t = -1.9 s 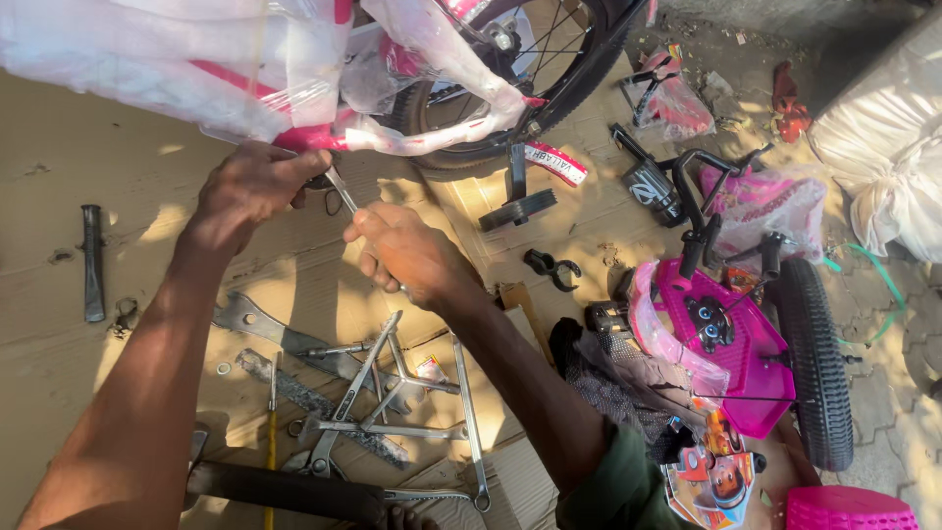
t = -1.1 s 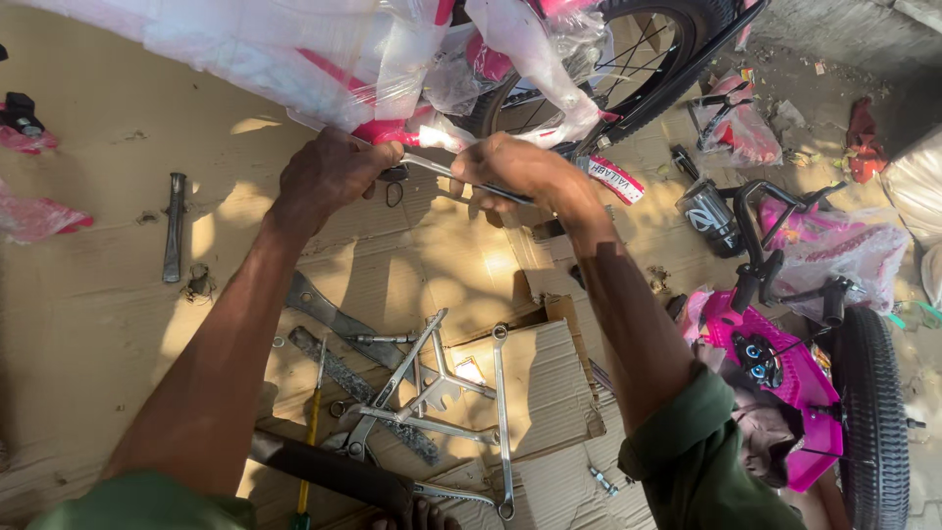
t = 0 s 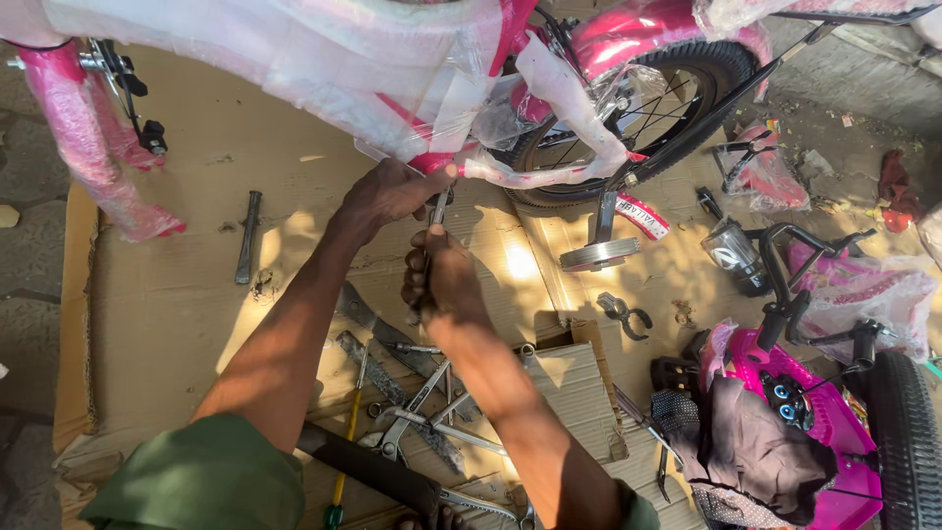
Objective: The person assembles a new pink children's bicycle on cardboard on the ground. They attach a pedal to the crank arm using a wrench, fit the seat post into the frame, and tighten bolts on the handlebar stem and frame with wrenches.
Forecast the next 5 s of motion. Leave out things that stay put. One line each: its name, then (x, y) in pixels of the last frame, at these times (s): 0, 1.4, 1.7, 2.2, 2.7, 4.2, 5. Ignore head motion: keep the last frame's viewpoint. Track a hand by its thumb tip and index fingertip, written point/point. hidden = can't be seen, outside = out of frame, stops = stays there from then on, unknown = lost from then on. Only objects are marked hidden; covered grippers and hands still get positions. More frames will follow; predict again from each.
silver ring spanner: (433, 243) (491, 198) (495, 191) (516, 227) (487, 223) (475, 216) (440, 304)
black crank arm: hidden (438, 199) (436, 200) (432, 199) (438, 196) (439, 201) (410, 195)
left hand: (458, 169)/(435, 203) (449, 182)/(425, 214) (446, 185)/(438, 197) (428, 166)/(426, 213) (434, 173)/(420, 175) (451, 179)/(428, 219) (418, 168)/(403, 203)
right hand: (434, 225)/(416, 245) (485, 205)/(485, 191) (489, 203)/(483, 187) (537, 203)/(526, 209) (489, 222)/(479, 232) (471, 203)/(479, 234) (415, 319)/(424, 287)

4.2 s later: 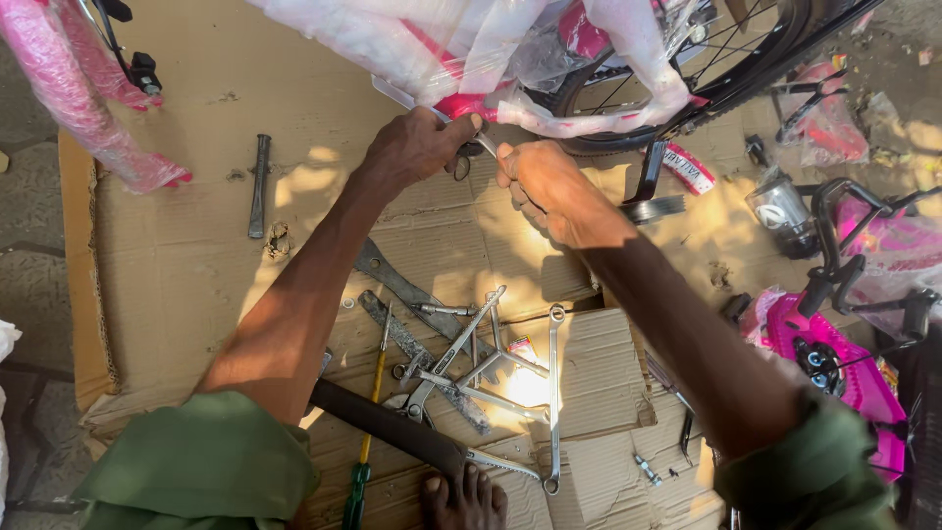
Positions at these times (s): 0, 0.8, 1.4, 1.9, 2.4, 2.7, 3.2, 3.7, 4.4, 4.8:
silver ring spanner: (512, 171) (463, 268) (425, 264) stops
black bicycle pedal: hidden (700, 338) (700, 338) (700, 328) (675, 287) (646, 270) (565, 294) (510, 403) stops
black bicycle pedal: hidden hidden hidden hidden (775, 292) (775, 292) (775, 292) (739, 282) (629, 232) (582, 209)
black crank arm: (464, 149) (431, 141) (418, 140) (458, 111) (499, 124) stops
dark cloth bag with mesh: (815, 417) (815, 417) (832, 516) (778, 457) stops
plastic-wrapped pink mudguard: (760, 321) (760, 321) (816, 394) stops
left hand: (477, 123)/(450, 168) (441, 110)/(423, 150) (415, 115)/(403, 129) (474, 113)/(470, 108) (555, 185)/(538, 158) (629, 289)/(646, 250) (532, 248)/(545, 254) (473, 228)/(480, 227) (583, 225)/(578, 199) (516, 147)/(533, 151)
right hand: (500, 152)/(507, 187) (437, 278)/(446, 243) (743, 393)/(753, 395) (673, 325)/(724, 316) (717, 291)/(676, 260) (634, 259)/(594, 241) (597, 263)/(600, 260) (719, 274)/(747, 271) (550, 236)/(627, 190) (550, 210)/(533, 192)

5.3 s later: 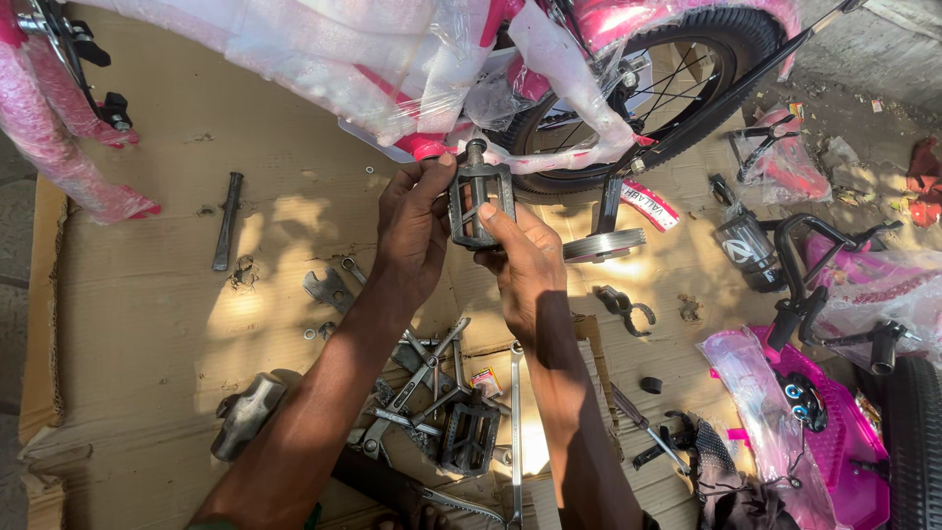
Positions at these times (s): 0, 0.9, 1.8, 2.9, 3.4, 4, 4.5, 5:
left hand: (442, 163)/(444, 167) (482, 167)/(493, 181) (479, 150)/(503, 167) (468, 170)/(483, 165) (467, 158)/(482, 176) (418, 149)/(480, 179) (417, 151)/(476, 174) (425, 171)/(494, 185)
right hand: (491, 213)/(477, 210) (449, 240)/(503, 192) (465, 243)/(526, 207) (472, 239)/(541, 213) (489, 239)/(502, 206) (482, 253)/(509, 196) (500, 259)/(534, 230) (417, 351)/(426, 338)

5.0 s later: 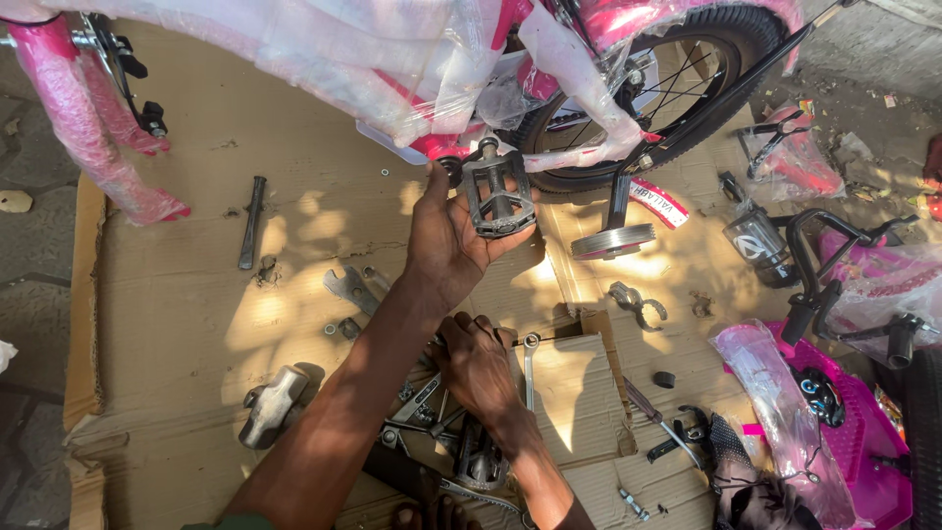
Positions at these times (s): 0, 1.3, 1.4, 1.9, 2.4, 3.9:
long flat pedal wrench: (362, 297) (358, 315) (336, 317) (291, 383) (594, 345) (667, 115)
left hand: (439, 172)/(505, 183) (471, 181)/(499, 182) (489, 182)/(502, 182) (482, 186)/(496, 196) (490, 172)/(502, 177) (489, 192)/(507, 192)
right hand: (432, 348)/(441, 335) (391, 343)/(393, 321) (400, 364)/(402, 342) (398, 371)/(401, 357) (574, 350)/(570, 343) (691, 96)/(670, 107)

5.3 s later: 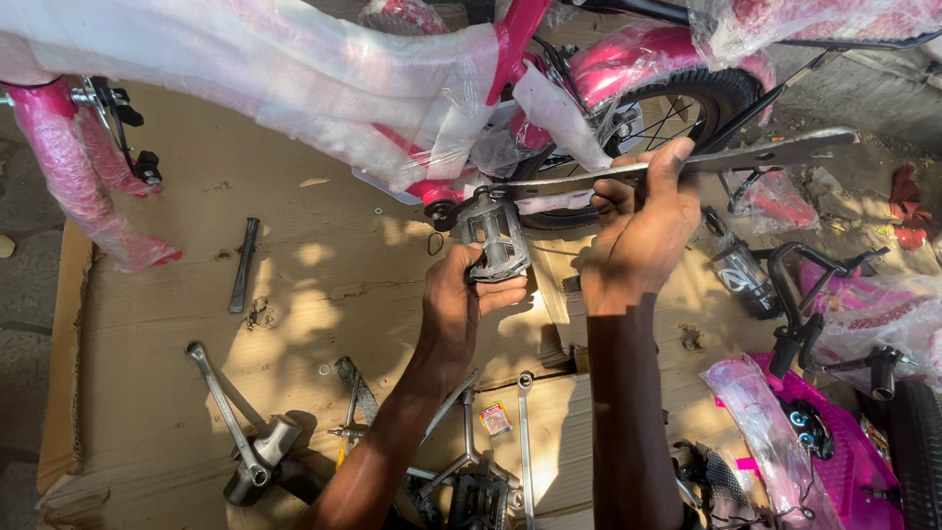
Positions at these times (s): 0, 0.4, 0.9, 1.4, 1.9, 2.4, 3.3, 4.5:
long flat pedal wrench: (670, 166) (630, 207) (509, 133) (247, 292) (641, 189) (368, 244) (632, 196) (666, 183)
left hand: (477, 259)/(493, 258) (469, 247)/(491, 254) (534, 259)/(526, 243) (508, 219)/(540, 220) (517, 231)/(520, 230) (500, 224)/(515, 224) (523, 227)/(527, 224) (522, 229)/(530, 230)
right hand: (687, 152)/(646, 164) (675, 187)/(636, 194) (476, 143)/(487, 146) (284, 300)/(299, 268) (664, 172)/(628, 179) (348, 252)/(348, 239) (658, 181)/(623, 191) (695, 170)/(672, 175)

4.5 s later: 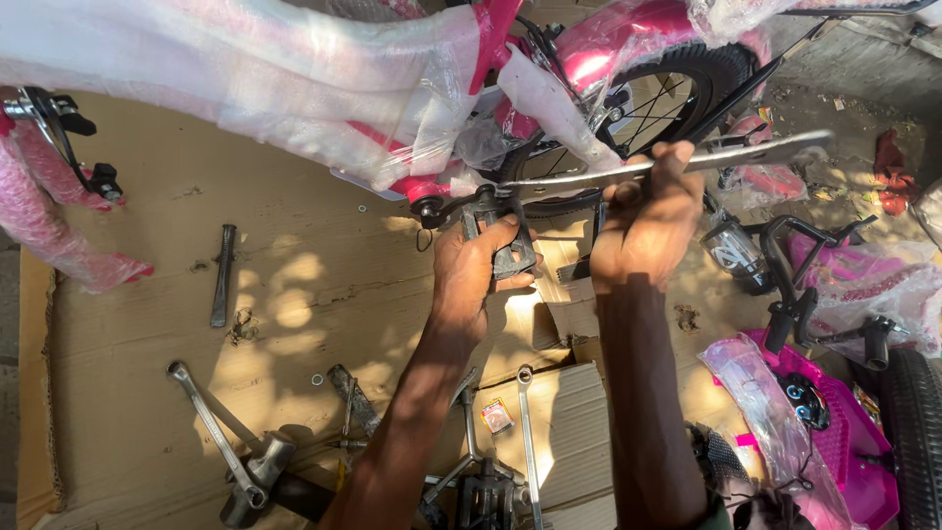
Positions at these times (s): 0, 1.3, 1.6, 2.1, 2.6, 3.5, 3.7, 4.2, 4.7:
long flat pedal wrench: (659, 166) (682, 133) (622, 184) (383, 251) (577, 131) (467, 96) (360, 116) (657, 160) (634, 157)
black bicycle pedal: (500, 240) (501, 240) (502, 242) (499, 240) (490, 249) (461, 244) (454, 269) (519, 242) (518, 257)
black crank arm: (458, 205) (457, 204) (456, 205) (457, 205) (458, 213) (434, 214) (445, 214) (469, 214) (466, 221)
left hand: (513, 221)/(521, 222) (507, 218)/(507, 209) (515, 222)/(509, 212) (499, 228)/(516, 218) (505, 215)/(504, 187) (478, 225)/(481, 215) (444, 217)/(455, 211) (539, 233)/(537, 232) (533, 251)/(530, 249)
right hand: (690, 152)/(665, 157) (595, 147)/(597, 147) (643, 170)/(615, 183) (347, 269)/(345, 254) (494, 175)/(517, 166) (417, 111)/(461, 104) (334, 134)/(367, 117) (727, 76)/(717, 140) (643, 108)/(634, 132)

